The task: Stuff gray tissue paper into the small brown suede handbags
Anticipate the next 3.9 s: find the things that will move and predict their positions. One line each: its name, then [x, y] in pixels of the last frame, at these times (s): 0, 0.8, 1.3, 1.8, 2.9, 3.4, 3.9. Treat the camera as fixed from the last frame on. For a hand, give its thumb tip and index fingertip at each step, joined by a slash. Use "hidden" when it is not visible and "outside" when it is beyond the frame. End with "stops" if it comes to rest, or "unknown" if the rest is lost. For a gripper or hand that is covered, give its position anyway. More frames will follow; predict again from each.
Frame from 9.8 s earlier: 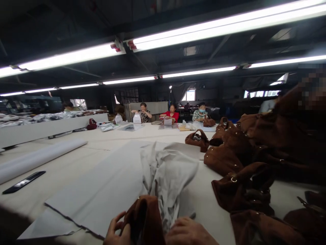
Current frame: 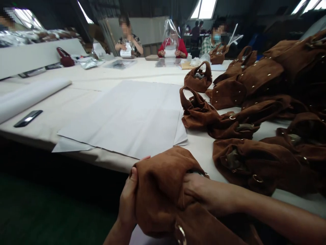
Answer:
small brown suede handbag: [171, 197] [174, 181] [172, 172] [173, 153] [175, 150] [181, 164] [188, 187]
gray tissue paper sheet: [190, 178] hidden hidden [173, 148] [173, 143] [178, 151] hidden
left hand: [135, 167]/[145, 159] [146, 152]/[156, 152] [147, 152]/[156, 148] [153, 146]/[154, 149] [177, 167]/[179, 163] [188, 174]/[190, 178] [199, 193]/[198, 182]
right hand: [180, 210]/[175, 212] [178, 178]/[181, 181] [183, 165]/[196, 166] [180, 152]/[171, 138] [175, 147]/[179, 142] unknown

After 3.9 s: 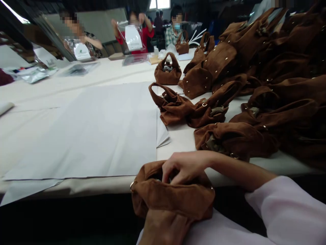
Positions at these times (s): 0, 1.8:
small brown suede handbag: [172, 194] [141, 179]
left hand: [185, 195]/[182, 183] [147, 182]/[145, 174]
right hand: [170, 185]/[166, 186] [168, 153]/[161, 155]

